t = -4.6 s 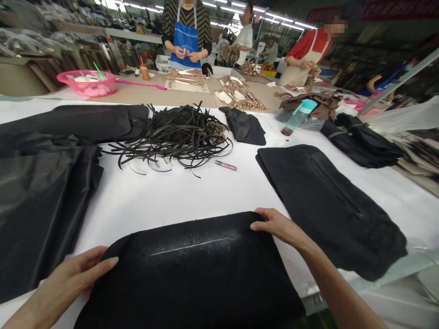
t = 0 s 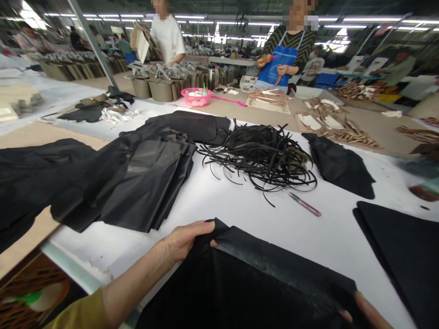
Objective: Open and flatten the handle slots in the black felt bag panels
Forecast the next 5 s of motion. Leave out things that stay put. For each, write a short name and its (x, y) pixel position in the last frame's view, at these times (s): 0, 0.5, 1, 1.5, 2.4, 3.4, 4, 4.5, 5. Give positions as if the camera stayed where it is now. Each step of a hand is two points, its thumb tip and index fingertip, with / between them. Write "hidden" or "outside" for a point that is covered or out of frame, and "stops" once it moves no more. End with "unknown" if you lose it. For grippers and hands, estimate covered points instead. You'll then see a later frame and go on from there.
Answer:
black felt bag panel with slot: (250, 289) (251, 301) (250, 308) (251, 299) (250, 309) stops
thin black strip: hidden hidden hidden hidden hidden (272, 182) (326, 176) (305, 232) (308, 321)
left hand: (216, 225)/(220, 238) (209, 233)/(209, 234) (195, 229)/(201, 231) (193, 249)/(207, 238) (184, 254)/(210, 242) unknown

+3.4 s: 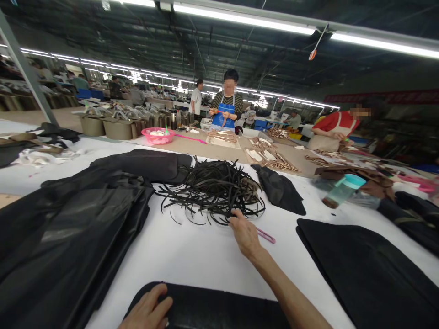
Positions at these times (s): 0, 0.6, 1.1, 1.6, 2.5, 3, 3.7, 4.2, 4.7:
thin black strip: (230, 218) (261, 209) (244, 279) outside outside outside outside stops
right hand: (233, 222)/(229, 227) (256, 184)/(254, 192) (283, 274)/(295, 303) outside outside outside outside stops

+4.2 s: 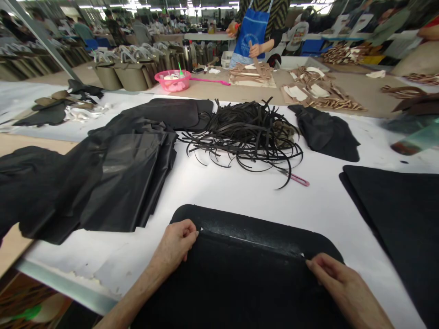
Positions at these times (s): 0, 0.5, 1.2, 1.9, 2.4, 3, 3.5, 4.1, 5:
thin black strip: hidden hidden outside outside outside (254, 299) (254, 250) (257, 222) (254, 238)
left hand: (197, 232)/(195, 240) (197, 231)/(193, 239) (215, 258)/(233, 248) (203, 257)/(221, 243) (182, 248)/(191, 233) (239, 305)/(241, 306) (200, 229)/(196, 237) (219, 227)/(237, 211) (204, 220)/(200, 225)
right hand: (307, 262)/(317, 280) (308, 261)/(319, 279) (302, 284)/(277, 256) (317, 297)/(287, 259) (339, 293)/(320, 272) (255, 281)/(251, 287) (311, 264)/(316, 282) (310, 266)/(299, 259) (306, 247)/(311, 261)

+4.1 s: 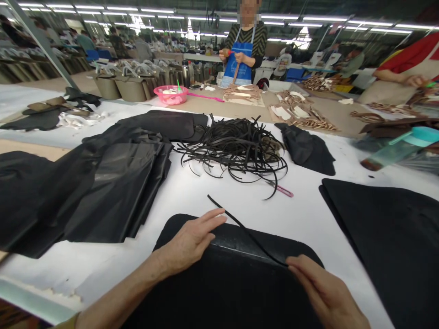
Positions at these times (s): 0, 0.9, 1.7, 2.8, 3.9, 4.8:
thin black strip: (246, 230) (243, 246) (243, 245) (244, 246) (236, 244) (236, 244)
left hand: (210, 235)/(228, 219) (196, 229)/(192, 235) (191, 231)/(190, 238) (185, 251)/(213, 239) (198, 248)/(228, 240) (192, 249)/(221, 239)
right hand: (292, 272)/(284, 266) (291, 255)/(295, 269) (291, 253)/(295, 266) (297, 256)/(299, 268) (257, 264)/(246, 245) (286, 277)/(270, 254)

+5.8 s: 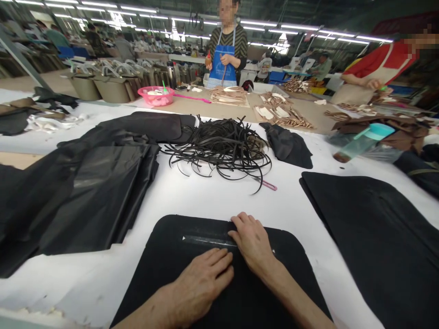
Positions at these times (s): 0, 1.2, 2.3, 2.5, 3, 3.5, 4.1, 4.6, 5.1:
black felt bag panel with slot: (223, 281) (219, 282) (218, 283) (221, 282) (234, 263) (234, 263) (234, 263) (241, 276) (243, 273)
pink thread snips: (267, 184) (267, 184) (267, 184) (267, 184) (267, 184) (271, 185) (335, 251) (310, 267) (303, 259)
left hand: (220, 286)/(237, 273) (251, 258)/(253, 262) (255, 277)/(257, 284) (249, 260)/(251, 271) (252, 254)/(250, 252) (254, 258)/(255, 241) (265, 237)/(262, 228) (267, 236)/(269, 239) (267, 236)/(272, 237)
right hand: (234, 230)/(231, 226) (256, 230)/(254, 222) (268, 232)/(260, 229) (271, 230)/(264, 225) (276, 194)/(271, 193) (270, 190)/(274, 190) (333, 254)/(333, 267) (309, 270)/(303, 276) (303, 265)/(300, 266)

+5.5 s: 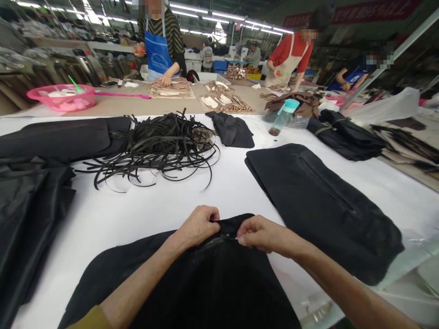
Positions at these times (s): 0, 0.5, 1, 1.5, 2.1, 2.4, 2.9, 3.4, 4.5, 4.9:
black felt bag panel with slot: (185, 283) (181, 283) (180, 285) (180, 284) (182, 259) (186, 279) (168, 307) (176, 297) (185, 295) (181, 292)
pink thread snips: (239, 238) (237, 238) (232, 235) (238, 239) (223, 177) stops
left hand: (214, 228)/(215, 227) (215, 227)/(216, 227) (214, 227)/(216, 227) (216, 226)/(216, 224) (183, 233)/(187, 228) (118, 260)/(131, 243) (91, 263)/(111, 243) (94, 263)/(108, 245) (115, 290)/(143, 261) (115, 289)/(143, 261)
right hand: (240, 242)/(240, 242) (239, 241)/(241, 242) (233, 238)/(244, 243) (241, 241)/(239, 243) (224, 180)/(223, 181) (225, 183)/(221, 178) (222, 227)/(216, 220) (236, 219)/(235, 225) (250, 240)/(236, 230) (250, 224)/(247, 218)

